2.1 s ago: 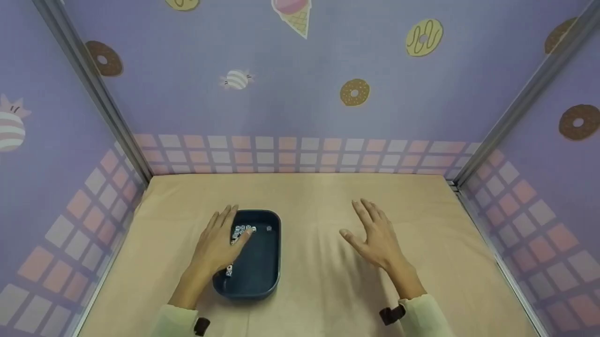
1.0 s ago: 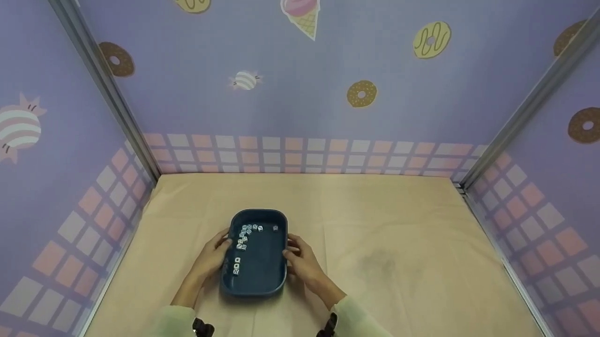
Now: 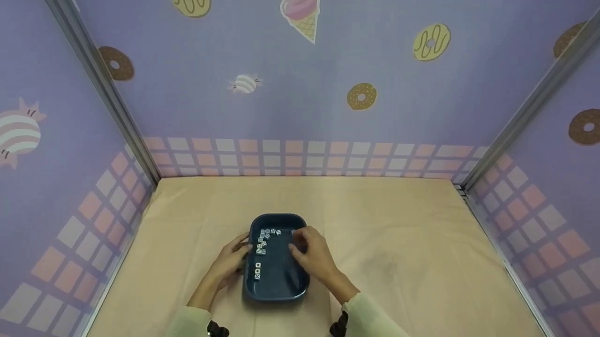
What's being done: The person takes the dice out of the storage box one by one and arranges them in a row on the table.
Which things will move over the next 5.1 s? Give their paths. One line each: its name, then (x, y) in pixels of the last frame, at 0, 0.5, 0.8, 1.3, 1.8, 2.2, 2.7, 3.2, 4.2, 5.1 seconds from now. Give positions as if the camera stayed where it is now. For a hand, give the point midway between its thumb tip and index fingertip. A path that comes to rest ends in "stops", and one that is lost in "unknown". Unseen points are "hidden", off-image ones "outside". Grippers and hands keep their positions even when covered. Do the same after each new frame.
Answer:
small white die: (257, 276) (257, 276) (257, 276) (261, 272) (267, 260) (306, 236) (318, 246) (320, 251) stops
right hand: (287, 237) (258, 261) (256, 269) (255, 272) (263, 259) (305, 236) (318, 244) (317, 248) (259, 246) (254, 264)

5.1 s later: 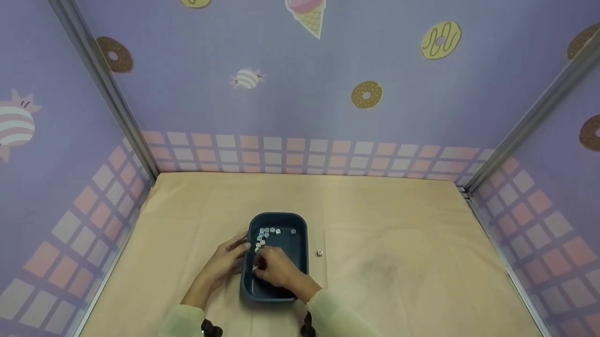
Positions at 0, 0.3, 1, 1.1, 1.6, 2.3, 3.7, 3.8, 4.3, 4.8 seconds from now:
small white die: (255, 269) (255, 268) (260, 266) (267, 259) (328, 241) (324, 250) stops
right hand: (252, 263) (252, 263) (257, 262) (265, 256) (323, 238) (320, 248) (278, 237) (266, 241) (252, 255) (251, 257)

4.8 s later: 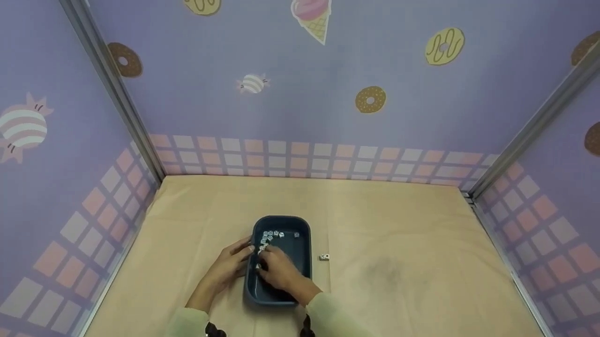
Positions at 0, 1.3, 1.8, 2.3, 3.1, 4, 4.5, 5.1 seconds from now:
small white die: (259, 267) (332, 253) (332, 256) (332, 257) hidden (332, 257) stops
small white die: (265, 254) (265, 254) (265, 254) (265, 254) (265, 254) (266, 254) (265, 254) (327, 233)
right hand: (254, 260) (329, 249) (328, 253) (328, 254) (283, 224) (261, 248) (260, 249) (321, 230)

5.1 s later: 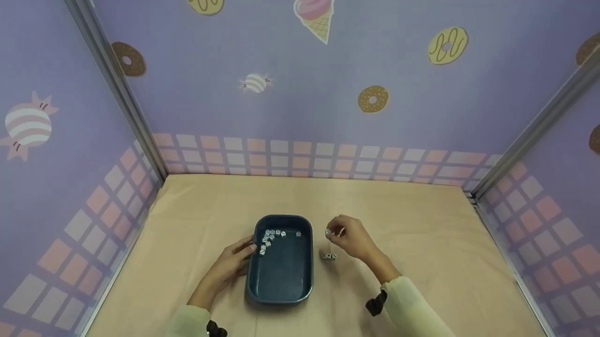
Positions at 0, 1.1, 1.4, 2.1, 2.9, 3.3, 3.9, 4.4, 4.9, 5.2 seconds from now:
small white die: (329, 232) (339, 255) stops
small white die: (262, 252) (262, 252) (262, 252) (262, 252) (262, 252) (262, 252) (262, 251) (262, 254) (297, 236) (336, 240)
right hand: (323, 229) (335, 253) (334, 254) (332, 254) (327, 241) (282, 223) (260, 245) (257, 251) (293, 233) (332, 237)

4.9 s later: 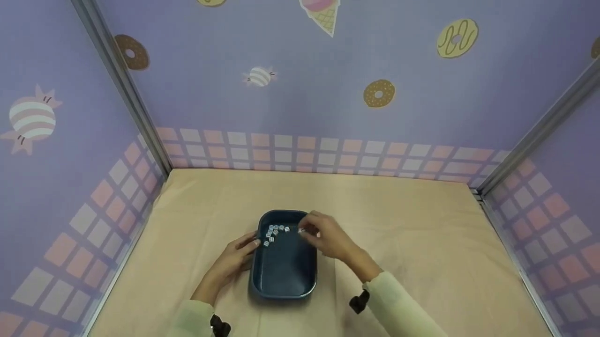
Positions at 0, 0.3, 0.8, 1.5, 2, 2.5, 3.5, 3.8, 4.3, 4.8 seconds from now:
small white die: (301, 231) (340, 236) (346, 249) stops
small white die: (266, 243) (266, 243) (266, 243) (266, 243) (266, 243) (266, 243) (268, 242) (292, 229) (347, 238) (352, 250)
right hand: (297, 228) (336, 233) (342, 246) (341, 250) (313, 218) (268, 232) (266, 237) (289, 225) (342, 234) (349, 246)

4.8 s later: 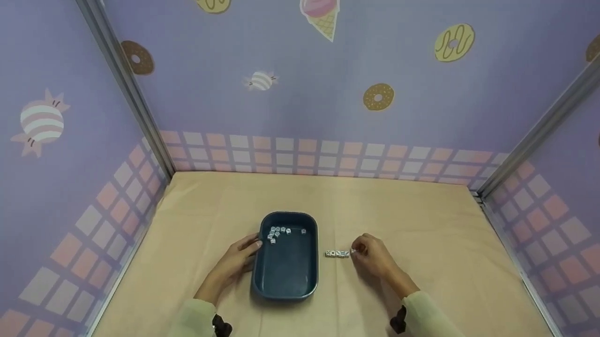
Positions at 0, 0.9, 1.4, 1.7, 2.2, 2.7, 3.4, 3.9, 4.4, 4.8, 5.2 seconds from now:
small white die: (273, 241) (273, 241) (273, 241) (273, 241) (273, 241) (272, 243) (309, 233) (357, 246) (355, 253) stops
right hand: (350, 247) (347, 249) (316, 220) (286, 218) (271, 233) (270, 238) (306, 231) (353, 244) (352, 251) (352, 252) (350, 244)

